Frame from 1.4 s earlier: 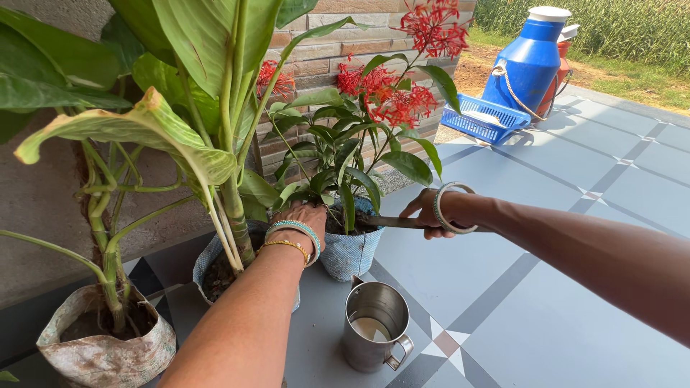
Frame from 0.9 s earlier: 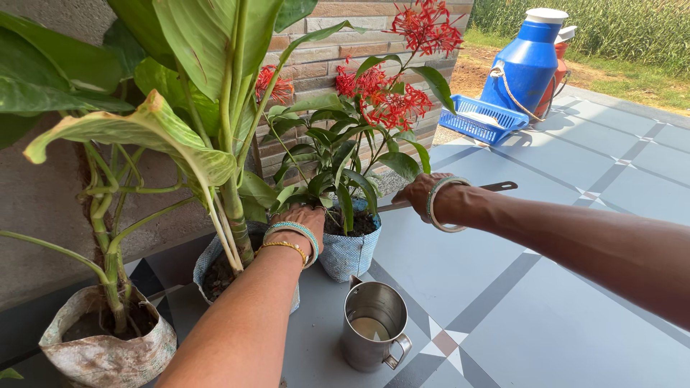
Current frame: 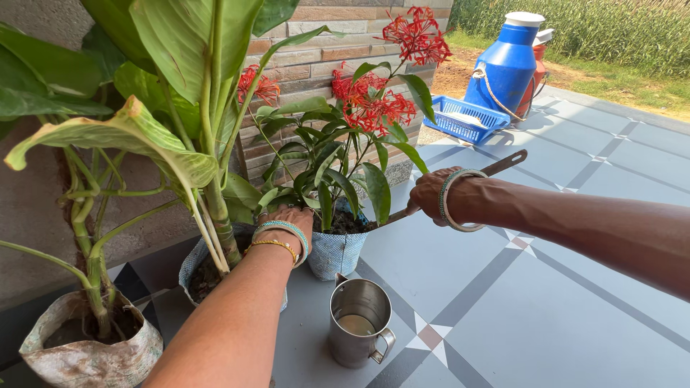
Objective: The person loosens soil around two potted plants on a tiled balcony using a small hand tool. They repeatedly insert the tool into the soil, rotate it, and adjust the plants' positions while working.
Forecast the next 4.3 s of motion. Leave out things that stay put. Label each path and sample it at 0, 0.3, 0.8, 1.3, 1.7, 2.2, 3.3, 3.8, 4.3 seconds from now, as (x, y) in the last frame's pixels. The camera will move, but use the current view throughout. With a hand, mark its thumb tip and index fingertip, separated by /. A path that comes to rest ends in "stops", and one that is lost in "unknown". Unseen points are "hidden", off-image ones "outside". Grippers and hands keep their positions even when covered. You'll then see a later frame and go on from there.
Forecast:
long flat metal hand tool: (442, 192) (442, 180) (415, 240) (433, 223) (419, 236) (370, 262) (234, 310) (238, 286) (234, 299)
left hand: (298, 244)/(302, 218) (299, 244)/(302, 220) (294, 244)/(297, 231) (297, 245)/(301, 230) (294, 251)/(307, 232) (216, 277)/(228, 271) outside (102, 353)/(113, 331) (136, 327)/(120, 340)
right hand: (442, 208)/(408, 214) (431, 196)/(392, 200) (408, 236)/(415, 249) (430, 220)/(442, 229) (421, 235)/(400, 226) (368, 270)/(347, 266) (210, 322)/(193, 305) (228, 299)/(222, 284) (222, 308)/(217, 301)

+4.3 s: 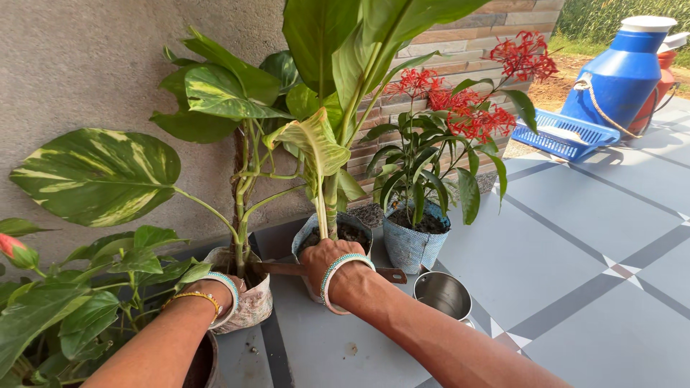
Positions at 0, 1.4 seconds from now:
long flat metal hand tool: (329, 272) (295, 273)
left hand: (243, 287)/(230, 295) (234, 303)/(223, 301)
right hand: (320, 277)/(315, 272) (278, 290)/(269, 278)

